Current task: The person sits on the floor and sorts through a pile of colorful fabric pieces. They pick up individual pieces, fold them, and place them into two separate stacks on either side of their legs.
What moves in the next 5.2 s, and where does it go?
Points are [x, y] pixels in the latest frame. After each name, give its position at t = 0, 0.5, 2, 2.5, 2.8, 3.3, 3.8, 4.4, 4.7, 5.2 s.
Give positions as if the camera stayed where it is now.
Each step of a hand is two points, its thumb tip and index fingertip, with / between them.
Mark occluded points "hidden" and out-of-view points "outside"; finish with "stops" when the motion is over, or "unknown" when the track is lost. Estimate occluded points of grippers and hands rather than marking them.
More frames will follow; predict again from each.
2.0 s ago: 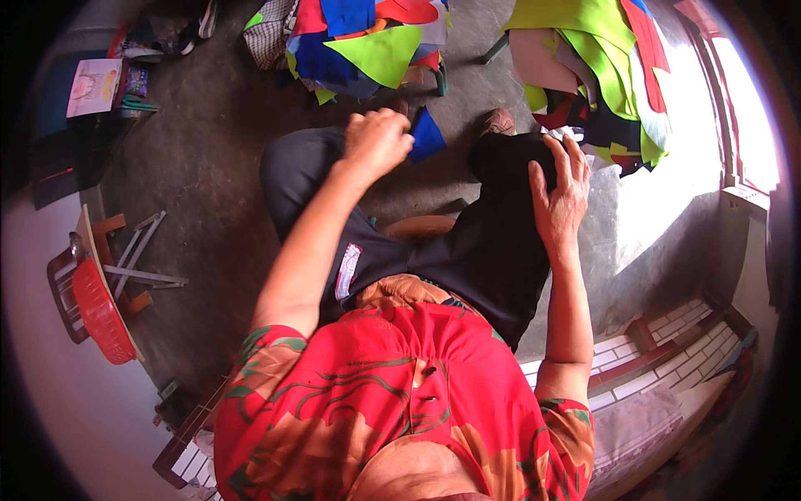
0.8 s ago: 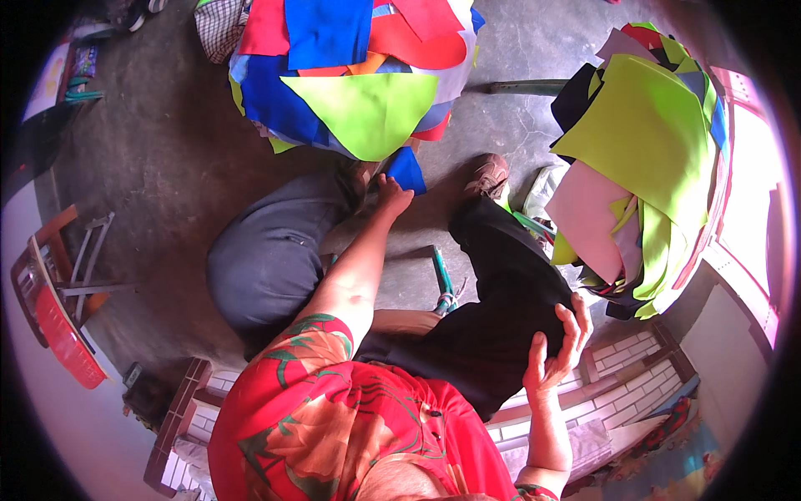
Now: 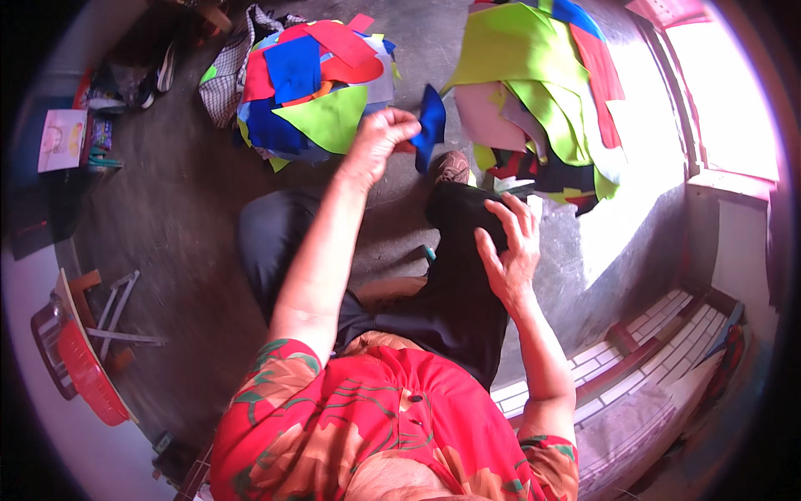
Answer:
blue fabric piece: [429, 125] [354, 142] [339, 141] [386, 141] [394, 178] [364, 174] [351, 135] [339, 89] stops
lime green triangular fabric piece: hidden hidden hidden [537, 201] [395, 108] [392, 134] [344, 100] [330, 62] stops
left hand: [415, 125]/[415, 121] [324, 117]/[333, 113] [317, 113]/[325, 109] [374, 111]/[378, 111] [373, 110]/[396, 110] [357, 118]/[365, 105] [329, 98]/[331, 84] [290, 90]/[265, 84] [320, 109]/[316, 95] [375, 150]/[378, 136]
right hand: [481, 233]/[493, 207] [493, 245]/[491, 224] [478, 233]/[482, 226] [541, 217]/[553, 187] [408, 133]/[414, 102] [399, 143]/[413, 112] [401, 139]/[431, 100] [381, 144]/[403, 101] [381, 145]/[405, 103] [417, 143]/[452, 99]

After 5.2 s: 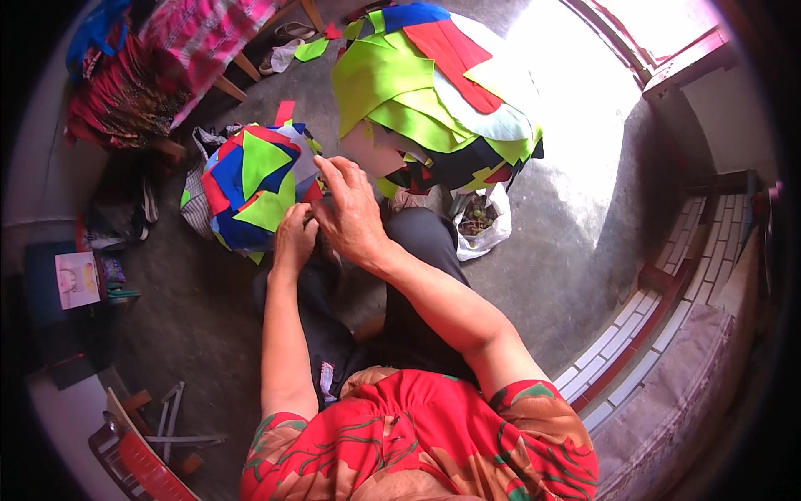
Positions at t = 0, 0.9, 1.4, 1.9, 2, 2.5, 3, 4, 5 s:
left hand: [314, 219]/[312, 206] [324, 175]/[320, 163] [418, 80]/[411, 57] [415, 80]/[412, 56] [414, 80]/[411, 56] [425, 80]/[420, 57] [431, 86]/[420, 58] [296, 217]/[255, 197] [298, 214]/[257, 195]
right hand: [321, 204]/[324, 158] [421, 114]/[441, 72] [415, 118]/[438, 74] [411, 115]/[436, 73] [413, 117]/[438, 74] [422, 119]/[441, 77] [429, 127]/[441, 80] [442, 123]/[452, 80] [423, 75]/[439, 35]

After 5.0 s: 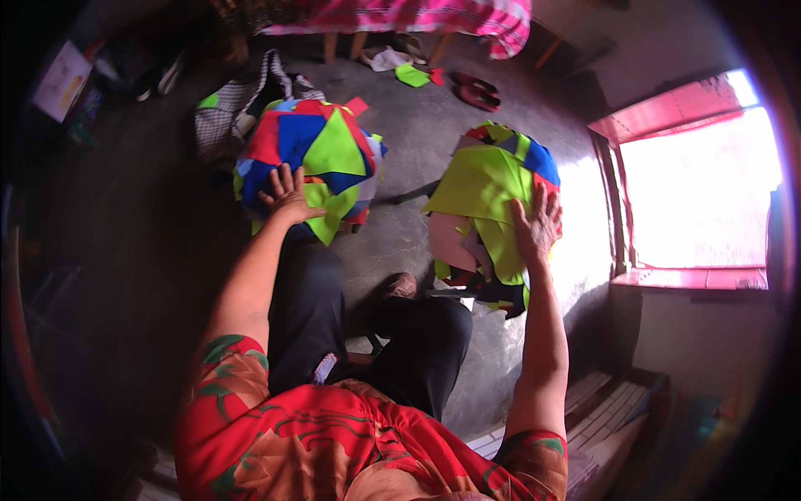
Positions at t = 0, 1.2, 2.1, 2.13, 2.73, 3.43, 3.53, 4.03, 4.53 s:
left hand: [323, 215]/[297, 167] [255, 372]/[253, 372] [251, 371]/[255, 374] [250, 369]/[254, 373] [283, 271]/[267, 237] [316, 178]/[304, 147] stops

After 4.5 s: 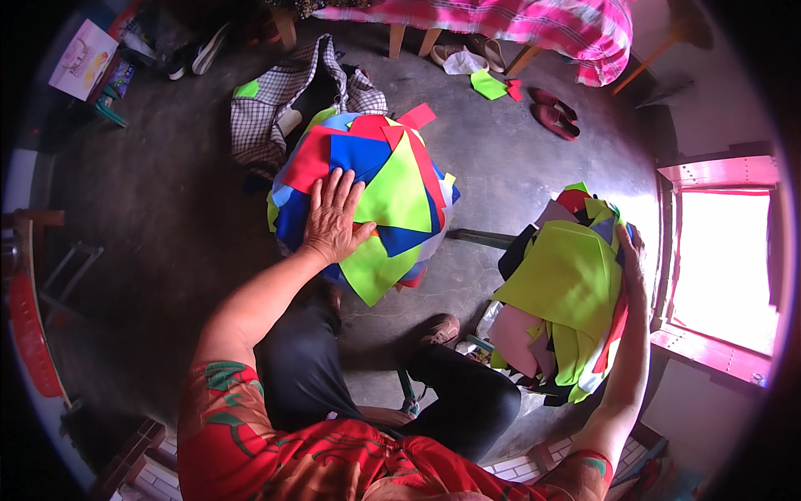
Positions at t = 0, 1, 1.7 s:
left hand: [372, 224]/[360, 182] [365, 231]/[351, 188] [366, 236]/[351, 196]
right hand: [620, 227]/[621, 225] [633, 253]/[634, 246] [611, 251]/[619, 235]

